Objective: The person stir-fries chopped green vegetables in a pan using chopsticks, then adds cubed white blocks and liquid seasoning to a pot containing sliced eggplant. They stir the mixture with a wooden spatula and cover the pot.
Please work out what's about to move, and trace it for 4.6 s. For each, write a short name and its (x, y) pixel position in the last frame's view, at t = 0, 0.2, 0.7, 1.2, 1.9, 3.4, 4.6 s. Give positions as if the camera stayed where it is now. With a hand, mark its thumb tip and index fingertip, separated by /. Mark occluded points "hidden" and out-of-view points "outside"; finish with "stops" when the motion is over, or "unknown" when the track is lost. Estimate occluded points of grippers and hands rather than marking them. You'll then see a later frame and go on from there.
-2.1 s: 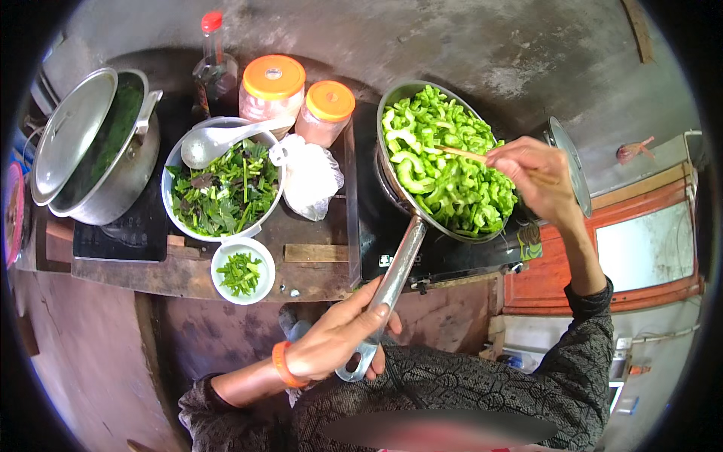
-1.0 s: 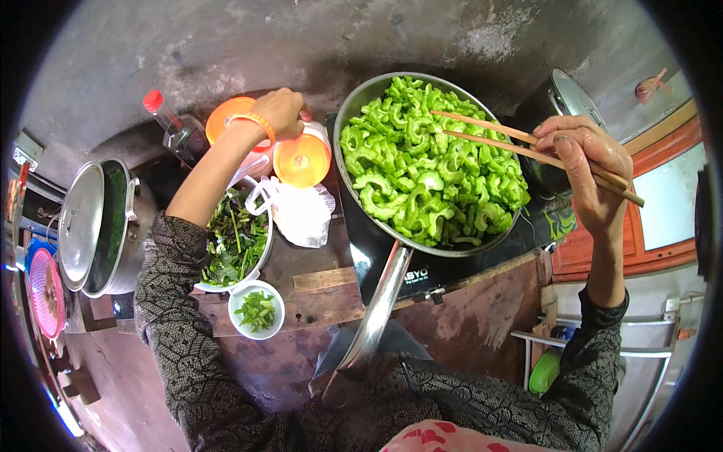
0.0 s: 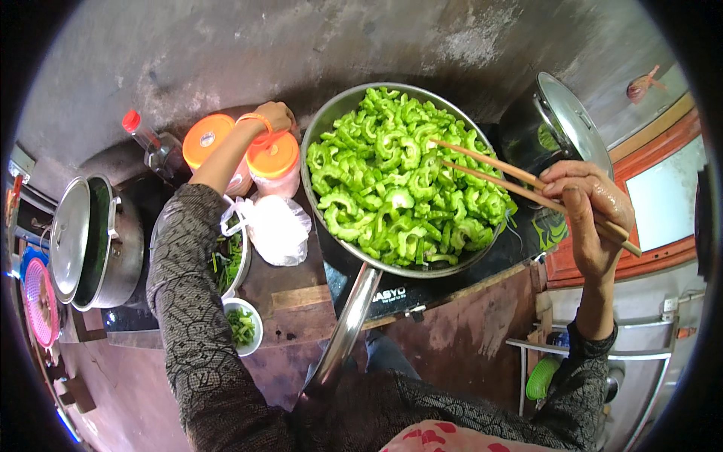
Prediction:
pair of wooden chopsticks: (535, 190) (533, 193) (528, 199) (528, 203) (594, 235) (543, 156) (461, 277)
left hand: (288, 130)/(291, 132) (292, 145)/(308, 134) (292, 158)/(306, 138) (295, 151)/(296, 141) (349, 171)/(362, 129) (365, 361)/(358, 319) (371, 369)/(378, 333)
right hand: (567, 187)/(554, 187) (565, 190)/(553, 190) (560, 201)/(548, 202) (556, 198)/(545, 201) (610, 216)/(591, 215) (538, 119)/(509, 138) (441, 292)/(448, 277)

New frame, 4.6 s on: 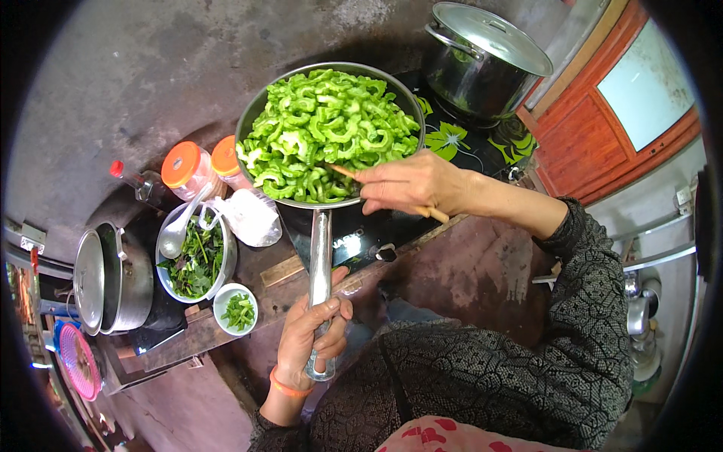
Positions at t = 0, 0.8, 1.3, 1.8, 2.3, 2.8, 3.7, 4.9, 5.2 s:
pair of wooden chopsticks: (390, 193) (319, 157) (365, 140) (392, 76) (487, 85) (484, 80) (469, 89) (479, 72) (451, 90)
metal serving spoon: (184, 223) (184, 223) (184, 223) (192, 210) (183, 208) (153, 181) (176, 295) (249, 186) (265, 168)
left hand: (331, 301)/(341, 272) (332, 299)/(339, 268) (335, 302)/(340, 270) (195, 214)/(191, 203) (183, 213)/(176, 205) (129, 191)/(132, 175) (168, 326)/(166, 314) (241, 195)/(248, 165) (266, 187)/(265, 167)
right hand: (375, 212)/(376, 196) (293, 153)/(297, 162) (354, 133)/(356, 136) (392, 29)/(382, 60) (513, 42)/(490, 61) (484, 45)/(471, 66) (488, 51)/(474, 65) (466, 42)/(460, 64) (437, 65)/(429, 85)

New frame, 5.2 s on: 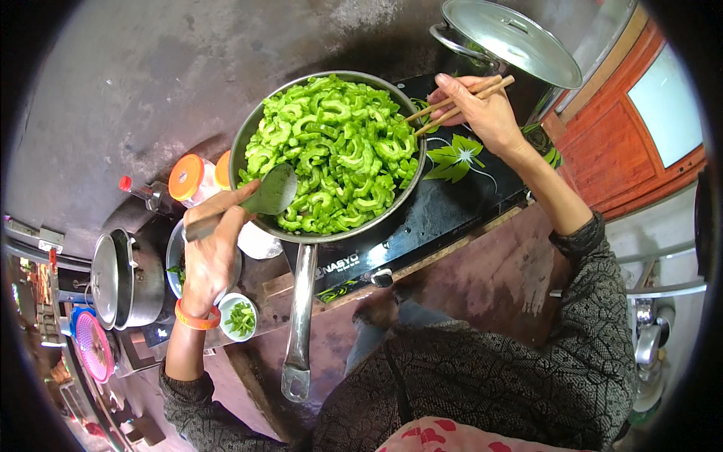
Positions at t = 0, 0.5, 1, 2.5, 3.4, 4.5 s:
pair of wooden chopsticks: (458, 105) (417, 98) (375, 70) (400, 85) (545, 59) (580, 24)
metal serving spoon: (249, 201) (249, 204) (208, 208) (242, 230) (183, 267) hidden
large steel pot lid: (512, 41) (512, 41) (512, 41) (512, 41) (512, 41) outside
left hand: (248, 222)/(248, 199) (227, 205)/(249, 201) (186, 220)/(206, 191) (230, 252)/(235, 214) (180, 276)/(186, 276) (183, 358)/(191, 339)
right hand: (440, 77)/(434, 98) (398, 68)/(387, 94) (331, 52)/(334, 76) (369, 62)/(378, 93) (586, 1)/(542, 16) outside

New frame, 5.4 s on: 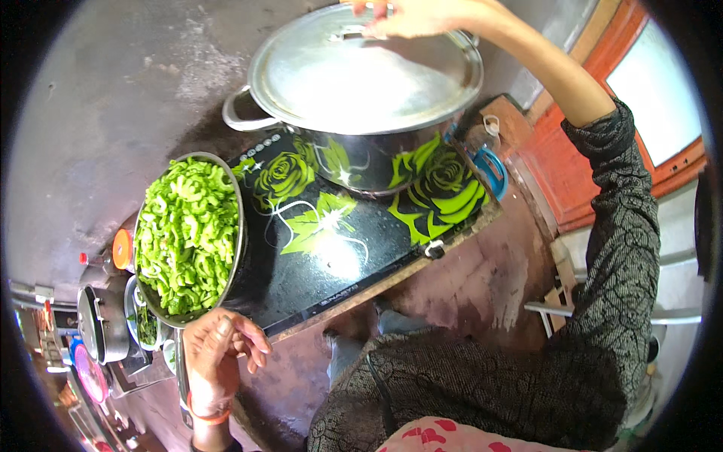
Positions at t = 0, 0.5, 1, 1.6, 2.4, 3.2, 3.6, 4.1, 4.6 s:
pair of wooden chopsticks: (498, 173) (485, 242) (478, 248) (480, 254) (468, 247) (532, 347) (513, 447) outside outside
left hand: (219, 318)/(249, 335) (309, 336)/(318, 341) (319, 343)/(329, 345) (318, 371)/(328, 374) (370, 377)/(379, 378) (380, 364)/(387, 372) (467, 362)/(461, 364) (552, 437)/(547, 438) (602, 406)/(597, 408)
right hand: (369, 25)/(375, 12) (459, 251)/(471, 242) (442, 263)/(451, 249) (452, 256)/(463, 249) (451, 247)/(465, 245) (499, 340)/(510, 334) (514, 428)/(512, 429) outside outside

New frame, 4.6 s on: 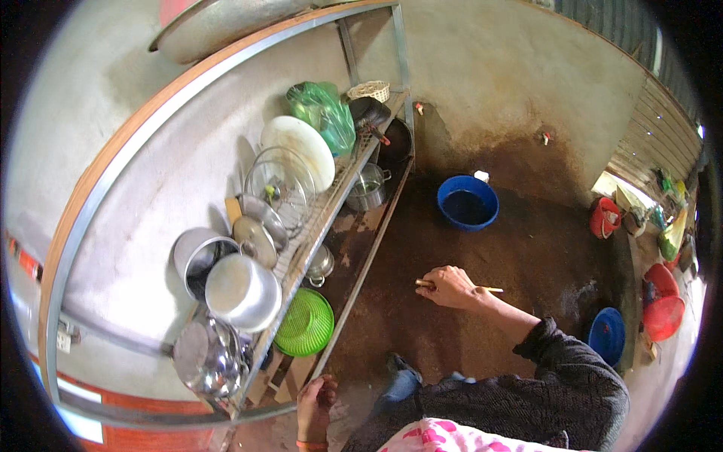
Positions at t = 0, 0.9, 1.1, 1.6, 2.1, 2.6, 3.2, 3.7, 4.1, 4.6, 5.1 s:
pair of wooden chopsticks: (459, 286) (347, 96) (318, 76) (314, 58) (326, 89) (348, 57) (340, 133) (330, 311) outside outside hidden
wooden spatula: hidden hidden hidden hidden hidden (332, 69) (367, 101) (328, 330) outside hidden hidden
green plastic bag: (322, 115) (318, 98) (306, 78) (298, 72) (308, 73) (305, 76) (318, 107) (318, 107) hidden hidden hidden
left hand: (321, 379)/(330, 378) (351, 124)/(355, 126) (343, 112)/(348, 107) (280, 91)/(270, 74) (306, 86)/(301, 66) (307, 98)/(298, 86) (325, 132)/(319, 118) (375, 304)/(361, 301) outside outside unknown
right hand: (419, 291)/(426, 286) (321, 88)/(322, 95) (298, 53)/(296, 58) (313, 65)/(306, 53) (322, 94)/(330, 93) (341, 55)/(343, 55) (364, 77)/(358, 77) (293, 320)/(287, 324) outside outside unknown

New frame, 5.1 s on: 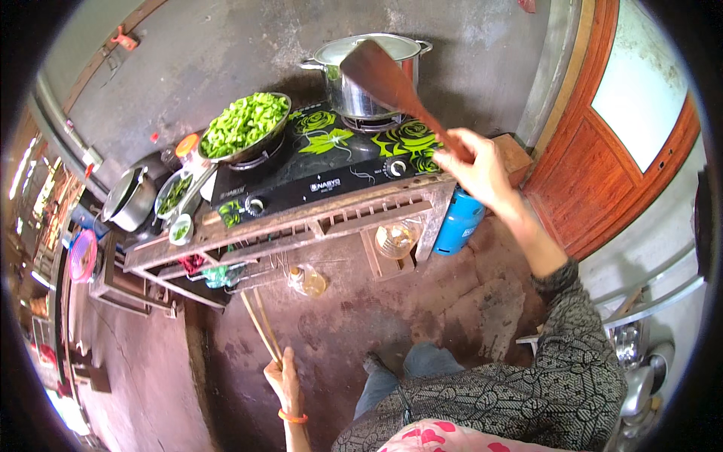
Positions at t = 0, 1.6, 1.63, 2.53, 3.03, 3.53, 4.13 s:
pair of wooden chopsticks: (263, 328) (247, 232) (249, 229) (284, 52) (275, 55) (287, 57) (288, 54)
large steel pot lid: (364, 49) (239, 128) (238, 126) (252, 101) stops
wooden spatula: (404, 99) (208, 128) (209, 125) (397, 51) (388, 56) (406, 49) (395, 79)
left hand: (290, 347)/(290, 370) (247, 246)/(241, 264) (248, 243)/(242, 261) (297, 67)/(295, 72) (297, 72)/(293, 75) (298, 69)/(301, 74) (299, 68)/(303, 73)
right hand: (439, 151)/(445, 148) (233, 119)/(234, 111) (232, 115)/(234, 106) (405, 42)/(403, 39) (389, 58)/(395, 53) (402, 48)/(404, 43) (399, 77)/(414, 72)

